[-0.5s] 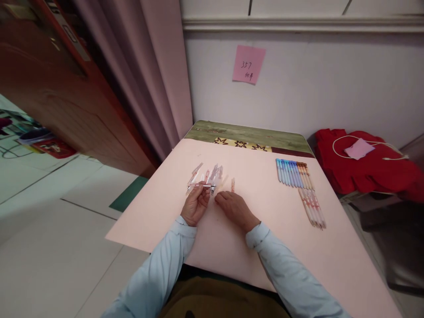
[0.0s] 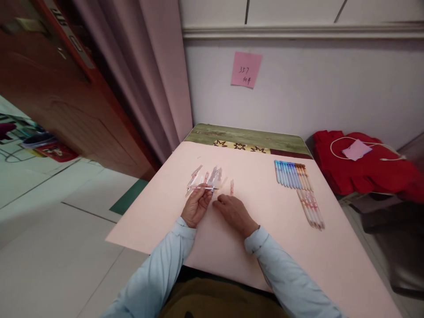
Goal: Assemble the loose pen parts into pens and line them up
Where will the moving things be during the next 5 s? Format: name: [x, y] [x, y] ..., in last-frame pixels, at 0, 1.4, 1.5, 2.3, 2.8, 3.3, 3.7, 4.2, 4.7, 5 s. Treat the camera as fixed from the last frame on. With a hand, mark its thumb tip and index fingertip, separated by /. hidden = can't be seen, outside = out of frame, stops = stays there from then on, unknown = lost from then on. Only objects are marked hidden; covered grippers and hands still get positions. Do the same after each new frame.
white pen body with pink clip: [201, 186] [208, 189] [208, 190] [212, 194] [213, 195] [215, 195] [215, 196] [215, 193] [214, 196] [212, 196]
clear pinkish pen grip barrel: hidden [236, 197] [236, 197] [231, 201] [229, 203] [229, 205] [229, 205] [230, 202] [228, 202] [225, 204]
left hand: [204, 187]/[205, 185] [214, 191]/[213, 188] [215, 191]/[214, 189] [219, 197]/[220, 195] [221, 199]/[222, 197] [221, 200]/[223, 198] [222, 201]/[224, 199] [219, 196]/[219, 196] stops
right hand: [217, 206]/[217, 208] [238, 197]/[241, 196] [236, 198]/[239, 197] [231, 204]/[233, 199] [230, 205]/[231, 206] [232, 203]/[229, 212] [233, 202]/[230, 212] [231, 205]/[233, 204] [233, 204]/[231, 210] [229, 206]/[228, 209]

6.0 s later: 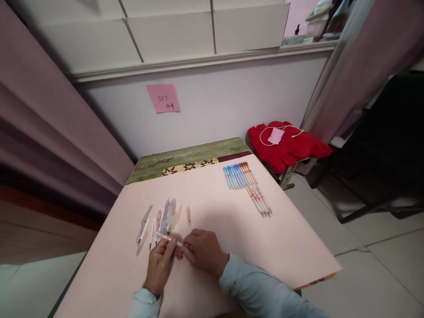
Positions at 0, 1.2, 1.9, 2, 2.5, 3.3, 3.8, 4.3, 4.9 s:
white pen body with pink clip: [166, 238] [250, 200] stops
clear pinkish pen grip barrel: [180, 245] [254, 211] [257, 217] stops
thin white ink refill: hidden [152, 236] [152, 236] [152, 236] [152, 235] [185, 218] [186, 218] [189, 217] [200, 201]
left hand: [178, 239]/[179, 248] [178, 241]/[181, 241] [144, 252]/[142, 255] [139, 254]/[138, 259] [153, 249]/[152, 254] [157, 239]/[157, 243] [144, 236]/[141, 238] [143, 231]/[140, 237] [167, 231]/[165, 228]
right hand: [183, 250]/[186, 249] [254, 211]/[260, 213] [187, 224]/[189, 228] [187, 225]/[189, 229] [186, 224]/[188, 229] [182, 228]/[185, 235] [184, 227]/[185, 224] [187, 220]/[188, 220] [197, 208]/[197, 212]

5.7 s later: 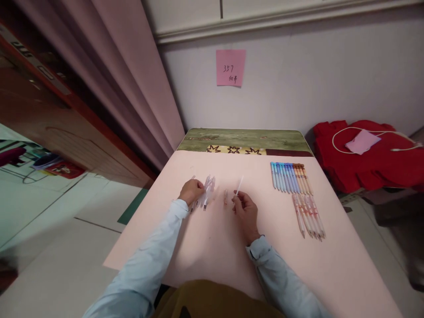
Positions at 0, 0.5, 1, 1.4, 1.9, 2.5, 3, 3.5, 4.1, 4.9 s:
thin white ink refill: [237, 190] [235, 194] [229, 198] [226, 202] [223, 205] [209, 220] [235, 199] [243, 195] stops
translucent gray-blue pen barrel: [205, 187] [200, 185] [196, 198] [194, 211] [194, 212] [192, 212] [203, 228] [213, 216] [212, 221] [212, 221]
left hand: [204, 192]/[203, 190] [199, 191]/[203, 187] [206, 203]/[204, 203] [199, 214]/[199, 214] [196, 214]/[198, 213] [194, 216]/[195, 213] [211, 230]/[209, 238] [211, 218]/[206, 224] [205, 205]/[203, 207] [208, 213]/[207, 213]
right hand: [236, 197]/[234, 193] [233, 199]/[231, 195] [227, 204]/[228, 202] [228, 202]/[228, 204] [223, 207]/[221, 211] [216, 223]/[212, 224] [233, 203]/[232, 204] [241, 195]/[242, 197] stops

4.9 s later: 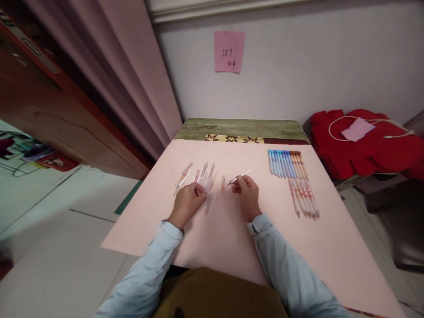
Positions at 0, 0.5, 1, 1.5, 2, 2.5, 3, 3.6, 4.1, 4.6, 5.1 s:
thin white ink refill: [240, 178] [238, 177] [233, 181] [221, 181] [230, 176] [208, 192] [206, 195] [208, 191] stops
translucent gray-blue pen barrel: [209, 204] hidden hidden hidden [210, 199] [187, 182] [185, 184] [192, 187] stops
left hand: [204, 195]/[203, 195] [219, 205]/[216, 203] [219, 206]/[217, 205] [222, 198]/[219, 200] [210, 202]/[204, 205] [188, 178]/[189, 183] [189, 183]/[192, 186] [198, 187]/[197, 190] [201, 187]/[200, 189] [203, 186]/[201, 188] [200, 185]/[197, 189]
right hand: [237, 176]/[237, 182] [237, 177]/[237, 184] [231, 180]/[232, 187] [221, 189]/[218, 191] [230, 181]/[229, 186] [213, 199]/[214, 201] [212, 203]/[212, 204] [216, 198]/[216, 192] [218, 194]/[221, 192] [222, 189]/[219, 201] [220, 190]/[219, 200]

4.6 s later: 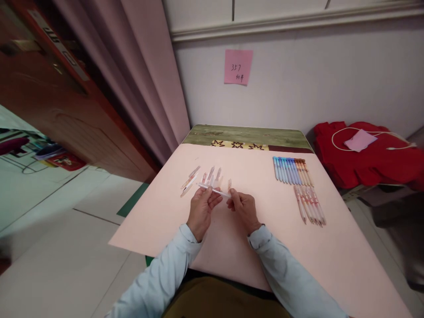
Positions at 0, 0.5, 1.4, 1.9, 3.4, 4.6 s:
translucent gray-blue pen barrel: [207, 187] [205, 187] [205, 189] [208, 189] [296, 197] [297, 204]
left hand: [213, 186]/[211, 189] [210, 186]/[207, 190] [211, 187]/[208, 191] [212, 188]/[209, 192] [190, 218]/[186, 208] [191, 218]/[190, 214]
right hand: [231, 191]/[228, 202] [229, 192]/[227, 202] [223, 197]/[225, 199] [221, 199]/[224, 200] [298, 207]/[304, 209] [275, 220]/[274, 224]

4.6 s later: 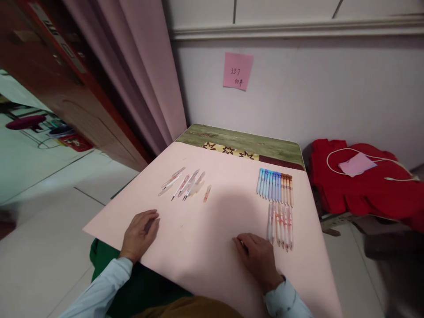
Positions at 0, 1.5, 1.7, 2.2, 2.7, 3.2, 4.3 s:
left hand: [159, 221]/[159, 217] [155, 188]/[156, 187] [159, 189]/[161, 186] [157, 188]/[161, 188] [157, 187]/[162, 186] [167, 189]/[171, 191] [173, 176]/[173, 175]
right hand: [238, 238]/[238, 242] [233, 242]/[236, 241] [233, 241]/[237, 241] [230, 242]/[236, 244] [230, 241]/[236, 243] [230, 240]/[236, 242] [214, 218]/[220, 225]

